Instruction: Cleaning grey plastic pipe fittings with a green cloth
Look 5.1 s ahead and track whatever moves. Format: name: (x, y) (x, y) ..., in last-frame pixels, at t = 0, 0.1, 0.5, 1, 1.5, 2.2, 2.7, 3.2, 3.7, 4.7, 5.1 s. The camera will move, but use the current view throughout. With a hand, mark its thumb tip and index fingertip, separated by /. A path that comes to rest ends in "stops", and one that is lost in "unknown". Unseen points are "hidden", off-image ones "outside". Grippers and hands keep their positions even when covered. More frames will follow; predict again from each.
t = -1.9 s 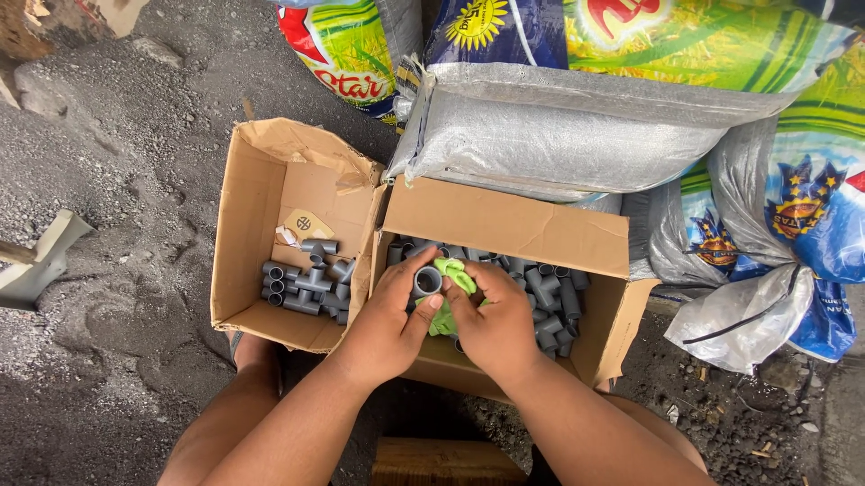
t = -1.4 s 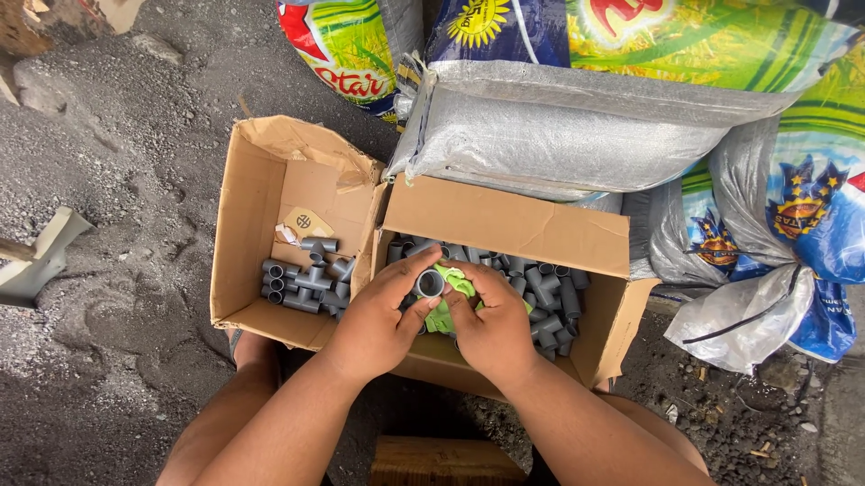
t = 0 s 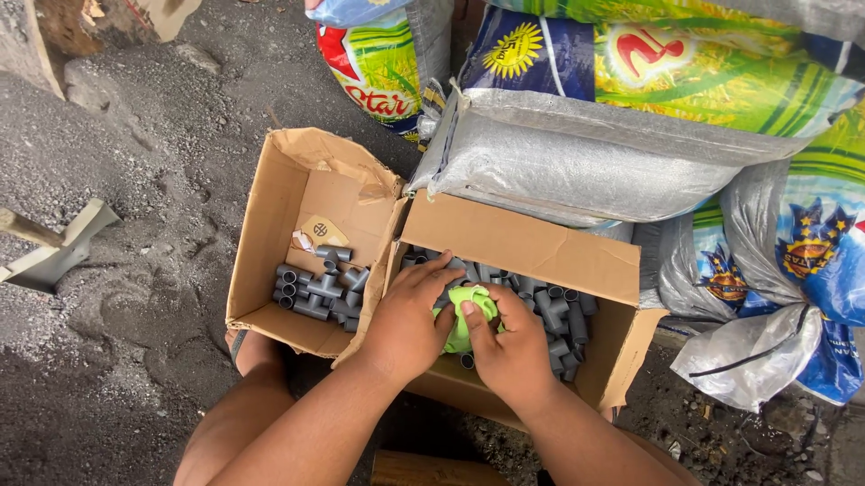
green cloth: (468, 313) (467, 312) (471, 312) (495, 326) (466, 320) (473, 301) (470, 310) (460, 309) (452, 304) (468, 312) (551, 288)
grey plastic tee fitting: (449, 293) (451, 287) (449, 289) (438, 269) (434, 273) (443, 285) (438, 286) (434, 287) (429, 288) (342, 269) (358, 258)
left hand: (445, 308)/(459, 271) (445, 306)/(456, 267) (450, 304)/(455, 269) (440, 281)/(438, 257) (451, 286)/(432, 270) (454, 278)/(441, 285) (434, 268)/(451, 301) (426, 271)/(433, 303) (410, 277)/(411, 295) (358, 284)/(349, 293) (441, 292)/(433, 296)
right hand: (468, 305)/(467, 294) (469, 306)/(468, 293) (474, 300)/(475, 289) (439, 326)/(436, 307) (456, 313)/(463, 298) (480, 293)/(481, 279) (466, 318)/(462, 299) (458, 309)/(452, 289) (462, 288)/(461, 271) (484, 272)/(488, 262) (631, 250)/(642, 248)

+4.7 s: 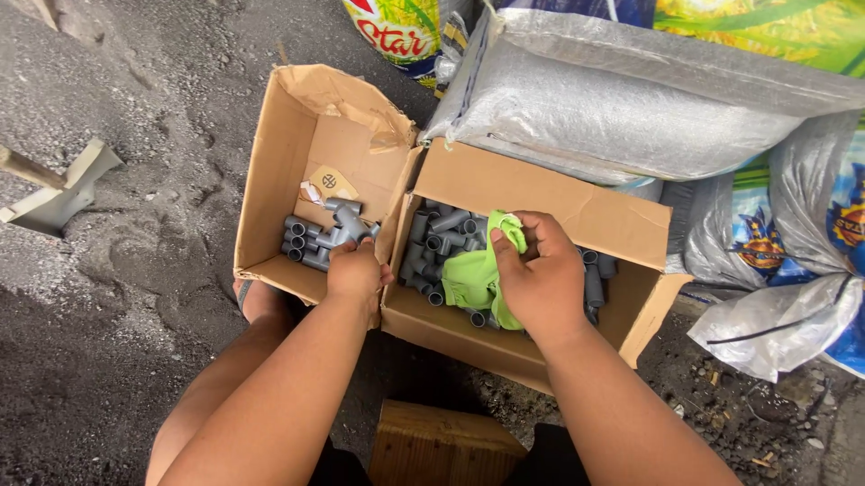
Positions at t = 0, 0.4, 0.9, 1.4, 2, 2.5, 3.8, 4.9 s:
green cloth: (484, 273) (574, 251) (743, 313) (711, 312) (652, 288) (543, 289) (520, 280) (526, 283)
grey plastic tee fitting: (351, 225) (366, 214) stops
grey plastic tee fitting: hidden hidden hidden hidden (504, 258) (487, 268) (453, 252) (469, 247)
left hand: (367, 241)/(358, 250) (454, 252)/(445, 256) (486, 289)/(472, 263) (470, 259)/(490, 235) (509, 270)/(501, 241) (483, 259)/(486, 239) (437, 214)/(462, 229) (440, 219)/(469, 231)
right hand: (503, 232)/(508, 221) (666, 213)/(680, 211) (850, 287)/(864, 292) (782, 292)/(785, 287) (678, 254)/(668, 249) (562, 256)/(553, 247) (476, 275)/(468, 243) (471, 280)/(465, 254)

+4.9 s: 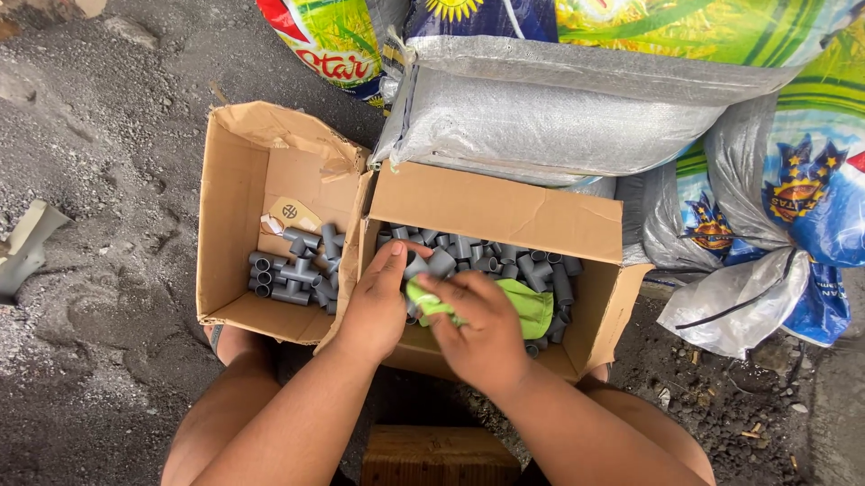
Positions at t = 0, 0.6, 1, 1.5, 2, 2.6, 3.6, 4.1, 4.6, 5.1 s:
green cloth: (487, 300) (459, 289) (464, 283) (455, 281) (454, 283) (448, 281) (454, 294) (445, 300) (439, 292) (448, 305)
grey plastic tee fitting: (428, 269) (424, 267) (433, 270) (421, 275) (413, 273) (404, 260) (404, 266) (409, 264) (407, 260) (417, 262)
left hand: (396, 245)/(428, 253) (420, 252)/(443, 249) (449, 279)/(453, 234) (445, 279)/(438, 256) (441, 275)/(428, 251) (414, 268)/(400, 240) (401, 279)/(403, 251) (407, 275)/(418, 252) (405, 275)/(411, 245) (412, 279)/(424, 251)
right hand: (433, 303)/(422, 278) (451, 273)/(443, 253) (468, 265)/(455, 248) (460, 262)/(458, 261) (447, 264)/(445, 252) (454, 262)/(449, 264) (439, 284)/(415, 269) (432, 273)/(435, 263) (427, 283)/(432, 261) (447, 265)/(448, 261)

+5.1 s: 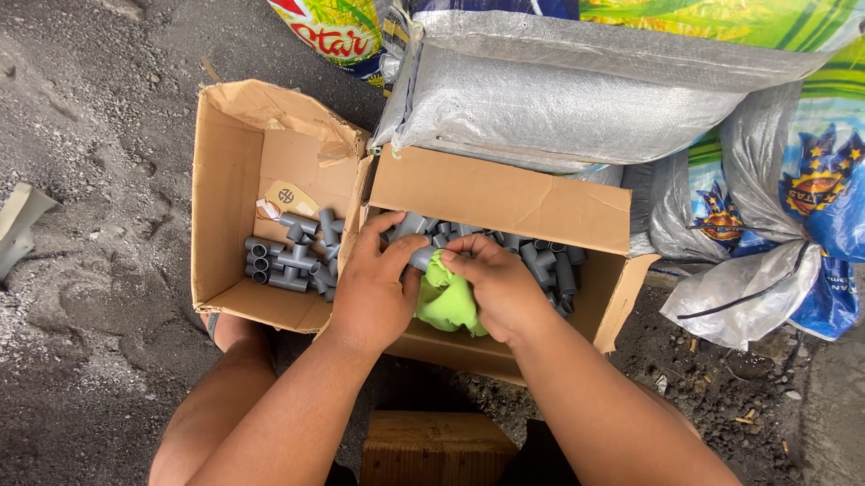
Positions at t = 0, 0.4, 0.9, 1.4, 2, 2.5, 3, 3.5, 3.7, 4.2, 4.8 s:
green cloth: (447, 294) (442, 286) (446, 284) (449, 271) (422, 287) (422, 296) (434, 294) (452, 281) (442, 287) (430, 290) (449, 288)
grey plastic tee fitting: (416, 251) (412, 247) (402, 241) (409, 247) (425, 246) (423, 250) (426, 251) (430, 251) (441, 244) (432, 246) (424, 261)
left hand: (411, 268)/(424, 240) (407, 266)/(416, 235) (400, 259)/(405, 230) (423, 247)/(413, 236) (382, 231)/(401, 250) (389, 228)/(408, 256) (392, 228)/(417, 252) (414, 243)/(415, 214) (415, 240)/(430, 218) (403, 231)/(429, 212) (402, 241)/(434, 229)
right hand: (447, 254)/(448, 250) (432, 270)/(438, 250) (459, 247)/(453, 236) (462, 250)/(464, 220) (417, 299)/(407, 276) (420, 305)/(415, 297) (438, 291)/(431, 272) (457, 270)/(457, 244) (436, 288)/(432, 257) (431, 287)/(419, 267) (458, 263)/(452, 240)

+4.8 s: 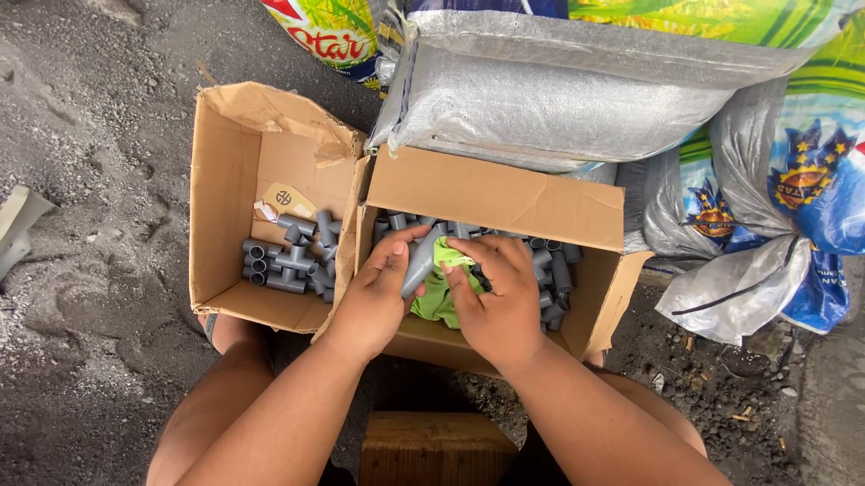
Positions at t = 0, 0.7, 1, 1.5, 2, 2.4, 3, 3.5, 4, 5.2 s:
grey plastic tee fitting: (420, 261) (430, 256) (430, 256) (438, 242) (434, 246) (429, 242) (429, 243) (428, 243) (425, 255) (425, 259)
left hand: (398, 241)/(430, 229) (420, 238)/(431, 265) (413, 236)/(429, 280) (421, 244)/(439, 275) (429, 243)/(446, 266) (415, 244)/(434, 249) (426, 246)/(438, 228) (429, 246)/(434, 241) (415, 247)/(423, 263) (412, 240)/(434, 258)
right hand: (454, 262)/(448, 239) (429, 288)/(419, 269) (443, 284)/(433, 261) (437, 284)/(431, 268) (454, 268)/(449, 246) (439, 286)/(433, 263) (463, 256)/(461, 235) (458, 252)/(456, 235) stops

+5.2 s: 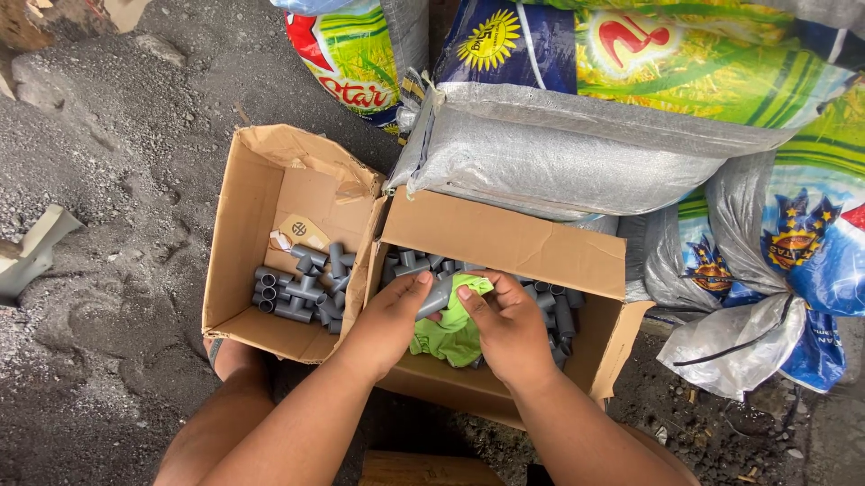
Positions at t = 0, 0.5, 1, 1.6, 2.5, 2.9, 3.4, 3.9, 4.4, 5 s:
green cloth: (453, 324) (447, 322) (444, 326) (440, 325) (434, 329) (442, 328) (453, 308) (493, 306) (614, 311) (579, 326)
grey plastic tee fitting: (434, 294) (422, 290) (424, 290) (421, 287) (423, 288) (424, 288) (367, 283) (327, 285) (296, 304) (296, 304)
left hand: (423, 276)/(442, 294) (439, 307)/(414, 276) (435, 291)/(430, 272) (428, 280)/(434, 267) (413, 274)/(430, 278) (424, 278)/(428, 266) (368, 280)/(353, 265) (352, 281)/(328, 272) (436, 292)/(429, 294) (448, 307)/(434, 287)
right hand: (466, 289)/(463, 277) (452, 295)/(452, 279) (447, 297)/(446, 287) (443, 302)/(439, 298) (434, 320)/(430, 312) (447, 306)/(434, 295) (507, 265)/(504, 251) (574, 243)/(571, 234) (660, 274)/(684, 272) (581, 349)/(572, 328)

